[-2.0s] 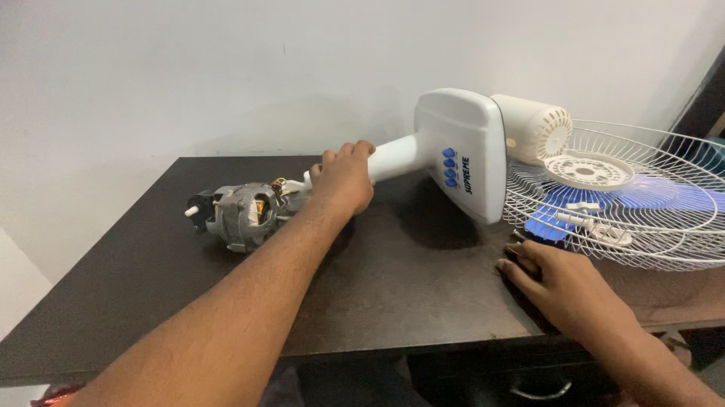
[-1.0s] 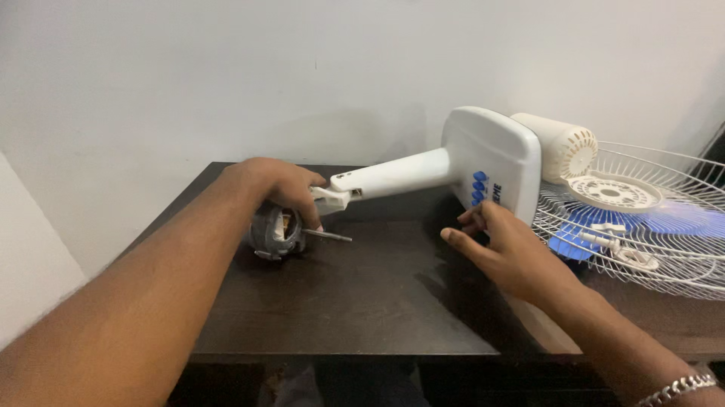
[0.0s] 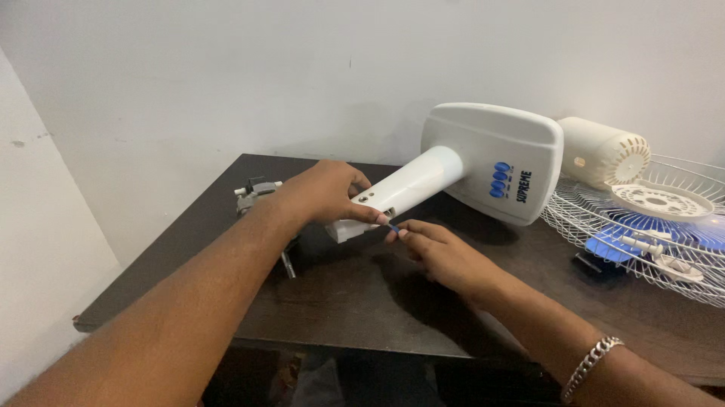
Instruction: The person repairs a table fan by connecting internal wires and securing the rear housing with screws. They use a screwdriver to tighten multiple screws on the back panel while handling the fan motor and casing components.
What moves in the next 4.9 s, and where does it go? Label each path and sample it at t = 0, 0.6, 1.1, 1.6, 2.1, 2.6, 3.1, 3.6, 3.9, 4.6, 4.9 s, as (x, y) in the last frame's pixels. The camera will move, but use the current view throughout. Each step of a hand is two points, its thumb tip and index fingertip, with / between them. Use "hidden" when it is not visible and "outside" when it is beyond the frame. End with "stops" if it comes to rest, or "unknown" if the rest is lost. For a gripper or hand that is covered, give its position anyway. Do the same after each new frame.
white fan base with neck: (459, 166) (461, 171) (456, 167) (463, 170) (466, 163) (465, 168) (468, 166) (465, 166) (462, 168) (487, 149) (490, 150)
small blue screwdriver: (393, 227) (386, 226) (388, 220) (379, 223) (389, 216) (388, 216) (388, 221) (398, 224) (404, 226) (380, 193) (384, 190)
left hand: (383, 229)/(367, 194) (375, 223)/(374, 192) (380, 215)/(370, 170) (384, 185)/(376, 185) (378, 207)/(382, 181) (380, 204)/(384, 185) (383, 213)/(387, 190) (390, 213)/(383, 185) (384, 218)/(376, 186) (387, 231)/(384, 198) (386, 234)/(381, 198)
right hand: (409, 238)/(393, 245) (390, 227)/(377, 245) (395, 224)/(383, 239) (388, 226)/(375, 241) (395, 227)/(378, 237) (392, 225)/(375, 236) (390, 226)/(372, 236) (391, 221)/(378, 230) (404, 225)/(404, 238) (392, 192)/(393, 183) (394, 197)/(392, 190)

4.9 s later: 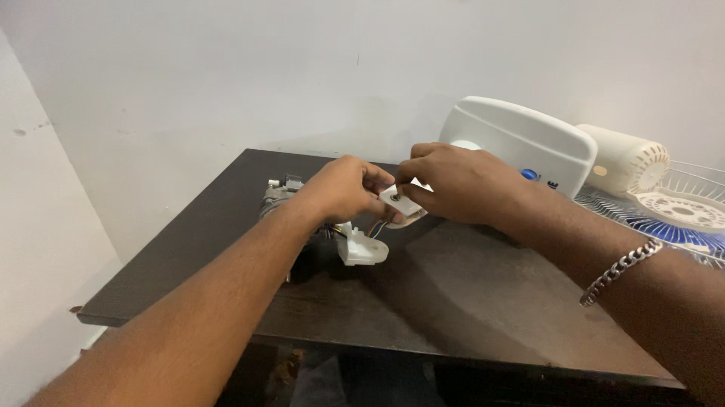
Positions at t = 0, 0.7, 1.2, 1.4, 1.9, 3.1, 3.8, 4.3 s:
white fan base with neck: (504, 144) (488, 140) (488, 151) (481, 156) (497, 155) (514, 176) (501, 165) (498, 163)
small blue screwdriver: (395, 182) (400, 177) (399, 201) (403, 208) (414, 198) (407, 214) (433, 190) (434, 195)
left hand: (396, 226)/(391, 191) (391, 229)/(393, 191) (392, 241)/(385, 203) (402, 246)/(382, 217) (399, 238)/(388, 184) (393, 231)/(397, 190) (388, 229)/(400, 189) (397, 231)/(402, 195)
right hand: (406, 189)/(404, 182) (411, 165)/(403, 180) (412, 198)/(406, 194) (412, 204)/(409, 198) (428, 204)/(422, 220) (416, 219)/(410, 224) (444, 198)/(434, 207) (447, 205)/(436, 214)

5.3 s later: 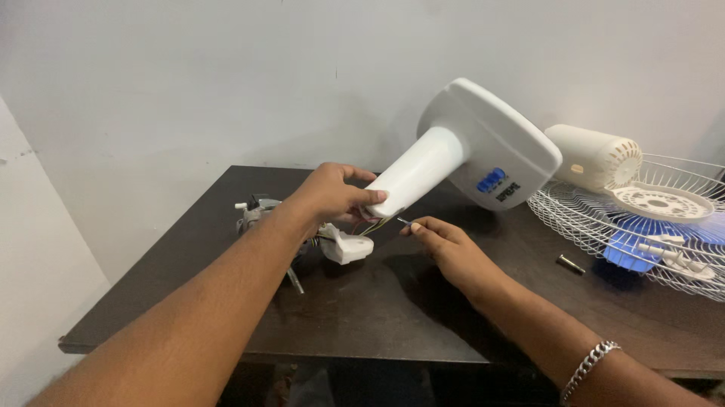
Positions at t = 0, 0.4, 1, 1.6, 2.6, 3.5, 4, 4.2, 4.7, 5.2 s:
white fan base with neck: (462, 149) (445, 157) (448, 159) (448, 157) (446, 155) (444, 154) (441, 155) (441, 153) (463, 168) (463, 168)
left hand: (384, 197)/(373, 181) (381, 185)/(370, 182) (382, 186)/(378, 190) (383, 187)/(386, 193) (382, 185)/(386, 191) (382, 182)/(388, 191) (379, 183)/(388, 191) (378, 183)/(385, 191) (367, 181)/(382, 186) (374, 181)/(385, 189)
right hand: (415, 226)/(402, 239) (402, 223)/(387, 232) (398, 219)/(383, 233) (392, 219)/(386, 229) (396, 222)/(376, 234) (398, 223)/(379, 234) (398, 231)/(378, 234) (404, 230)/(391, 239) (418, 210)/(420, 221) (411, 204)/(403, 220)

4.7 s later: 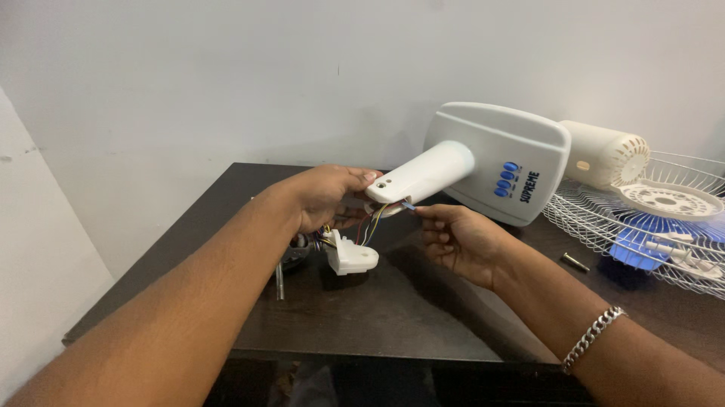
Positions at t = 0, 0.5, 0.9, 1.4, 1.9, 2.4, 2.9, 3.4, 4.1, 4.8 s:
small blue screwdriver: (409, 206) (404, 206) (404, 207) (404, 208) (404, 207) (402, 208) (400, 210) (400, 211) (397, 209) (410, 225)
left hand: (370, 178)/(385, 183) (377, 178)/(389, 186) (380, 184)/(386, 188) (377, 181)/(386, 188) (377, 181)/(384, 187) (379, 180)/(387, 185) (378, 183)/(387, 186) (381, 180)/(391, 187) (375, 178)/(383, 192) (385, 185)/(386, 202)
right hand: (422, 207)/(424, 218) (415, 202)/(406, 218) (413, 207)/(408, 225) (412, 211)/(405, 216) (417, 210)/(406, 220) (413, 211)/(401, 220) (411, 217)/(403, 218) (411, 215)/(403, 220) (407, 213)/(407, 227) (427, 229)/(428, 251)

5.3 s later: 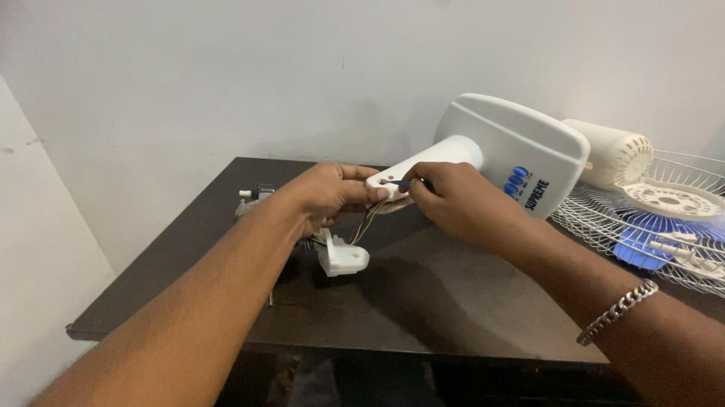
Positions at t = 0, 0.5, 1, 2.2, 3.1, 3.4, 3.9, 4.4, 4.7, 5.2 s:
white fan base with neck: (481, 155) (493, 146) (474, 140) (475, 143) (435, 148) (437, 146) (447, 139) (442, 150) stops
small blue screwdriver: (401, 183) (391, 190) (392, 180) hidden hidden (413, 182) (460, 177) (562, 189) (634, 219) (656, 253)
left hand: (388, 194)/(385, 185) (380, 209)/(389, 177) (383, 201)/(377, 170) (376, 190)/(382, 169) (373, 179)/(375, 168) (364, 170)/(371, 174) (426, 172)/(429, 167) (509, 206)/(526, 190) (528, 227)/(538, 202) (522, 228)/(524, 214)
right hand: (416, 183)/(408, 187) (407, 188)/(412, 201) (401, 184)/(399, 196) (389, 185)/(391, 191) (397, 188)/(395, 201) (416, 189)/(412, 206) (446, 174)/(429, 190) (523, 190)/(546, 202) (593, 243)/(605, 248) (625, 266)/(654, 287)

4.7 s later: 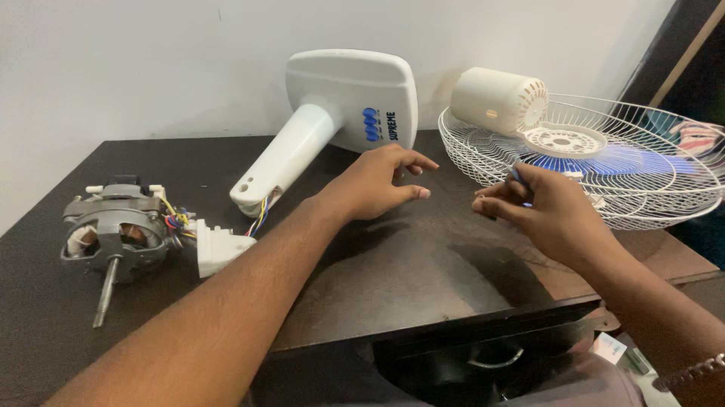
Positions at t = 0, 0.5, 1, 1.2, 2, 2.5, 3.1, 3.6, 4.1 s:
small blue screwdriver: (517, 175) (543, 203) (543, 210) (544, 208) (495, 172) (412, 167) stops
metal bolt: (492, 219) (492, 219) (492, 219) (492, 219) (416, 191) (374, 172) (376, 177) (378, 185) (374, 186)
small metal nut: hidden hidden hidden hidden hidden (381, 170) (380, 175) (383, 184) (378, 187)
left hand: (425, 198)/(433, 170) (424, 198)/(426, 183) (428, 196)/(428, 182) (453, 206)/(456, 189) (411, 192)/(408, 189) (365, 181)/(368, 176) (366, 187)/(363, 181) (368, 192)/(366, 185) (365, 193)/(365, 188)
right hand: (484, 205)/(496, 207) (518, 220)/(544, 235) (521, 227)/(541, 231) (520, 232)/(540, 232) (460, 184)/(489, 191) (385, 171)/(386, 174) (388, 175)/(402, 185) (388, 180)/(410, 189) (382, 184)/(400, 193)

